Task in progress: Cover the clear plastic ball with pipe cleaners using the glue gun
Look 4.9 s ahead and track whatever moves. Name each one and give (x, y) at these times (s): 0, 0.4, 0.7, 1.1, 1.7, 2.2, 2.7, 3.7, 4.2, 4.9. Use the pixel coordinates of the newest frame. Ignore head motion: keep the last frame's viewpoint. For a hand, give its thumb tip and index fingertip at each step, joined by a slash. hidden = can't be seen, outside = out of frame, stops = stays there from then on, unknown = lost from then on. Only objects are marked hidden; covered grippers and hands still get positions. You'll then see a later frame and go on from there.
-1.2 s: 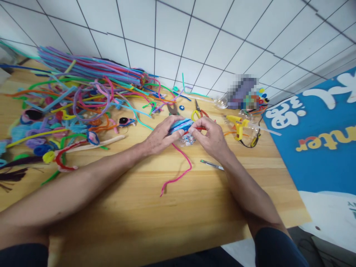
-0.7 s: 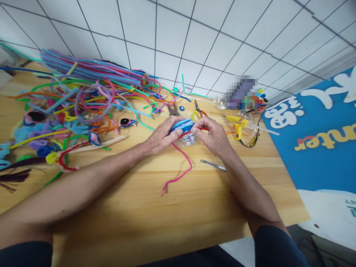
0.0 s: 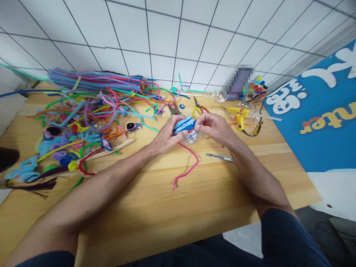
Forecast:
red pipe cleaner: (202, 125) (203, 125) (208, 123) (214, 124) (220, 124) stops
left hand: (188, 133)/(186, 119) (190, 133)/(192, 121) (191, 135)/(187, 121) (190, 135)/(184, 122) (190, 138)/(187, 123) (191, 137)/(187, 123) (191, 140)/(189, 124) (190, 133)/(188, 126) (190, 134)/(187, 126) (193, 135)/(188, 123)

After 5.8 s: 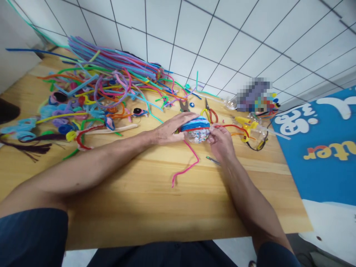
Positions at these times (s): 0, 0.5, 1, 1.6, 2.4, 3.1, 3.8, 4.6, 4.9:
red pipe cleaner: (222, 126) (221, 127) (223, 128) (225, 131) (226, 137) (233, 128) (228, 134) stops
left hand: (191, 138)/(201, 119) (189, 132)/(201, 119) (189, 128)/(201, 117) (188, 133)/(202, 120) (192, 137)/(200, 121) (201, 132)/(195, 117) (200, 135)/(197, 120) (194, 137)/(197, 120) (196, 137)/(197, 120)
right hand: (207, 128)/(212, 129) (207, 128)/(213, 129) (208, 129)/(213, 130) (209, 129)/(213, 132) (204, 135)/(207, 139) (204, 132)/(204, 132) stops

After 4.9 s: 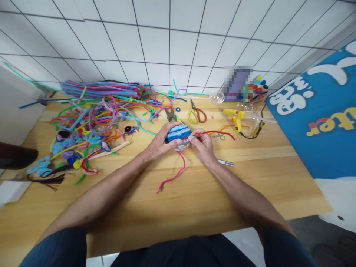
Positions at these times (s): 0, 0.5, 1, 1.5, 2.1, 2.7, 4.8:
red pipe cleaner: (209, 132) (209, 132) (209, 129) (209, 130) (208, 131) (207, 130) (199, 115)
left hand: (181, 142)/(181, 125) (182, 144)/(180, 125) (183, 144)/(181, 124) (183, 143)/(180, 126) (182, 142)/(182, 126) (181, 142)/(182, 124) (183, 145)/(173, 119)

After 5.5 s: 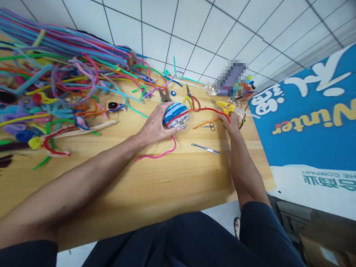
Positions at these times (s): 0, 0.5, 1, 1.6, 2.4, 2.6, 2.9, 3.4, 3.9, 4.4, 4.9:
red pipe cleaner: (201, 110) (199, 104) (191, 100) (197, 117) (201, 114) (200, 116) (198, 115) (202, 113) (199, 115) (200, 115) (199, 113)
yellow glue gun: (226, 108) (245, 134) (213, 149) (201, 136) (199, 138) stops
left hand: (178, 130)/(175, 104) (178, 127)/(171, 101) (178, 126)/(170, 100) (179, 137)/(177, 105) stops
right hand: (219, 112)/(221, 113) (225, 133)/(228, 133) (201, 149)/(201, 141) (195, 141)/(194, 132) (195, 142)/(195, 135) (194, 142)/(193, 136) stops

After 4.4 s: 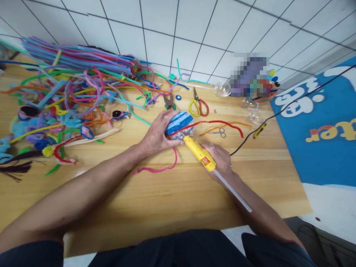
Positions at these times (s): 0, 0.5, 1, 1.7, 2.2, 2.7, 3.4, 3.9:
yellow glue gun: (200, 153) (201, 152) (203, 150) (203, 150) (204, 150) (209, 145) stops
right hand: (201, 154)/(198, 146) (200, 154)/(197, 144) (202, 153)/(198, 142) (203, 153)/(200, 142) (204, 151)/(201, 142) (206, 148)/(204, 140) stops

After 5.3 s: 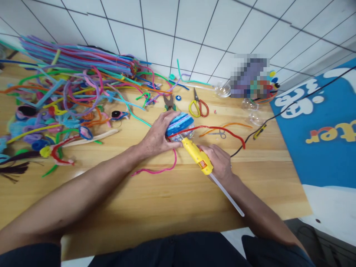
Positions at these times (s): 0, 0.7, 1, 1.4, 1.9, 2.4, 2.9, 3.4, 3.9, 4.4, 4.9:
yellow glue gun: (198, 156) (201, 154) (203, 152) (198, 157) (200, 155) (202, 153) (199, 155) (205, 149) (208, 149) (207, 152) (212, 149)
right hand: (200, 157)/(195, 147) (204, 155)/(198, 148) (203, 155)/(199, 147) (200, 157)/(197, 149) (202, 154)/(197, 148) (202, 155)/(198, 146) (201, 155)/(197, 148) (204, 152)/(202, 145) (204, 151)/(203, 144) stops

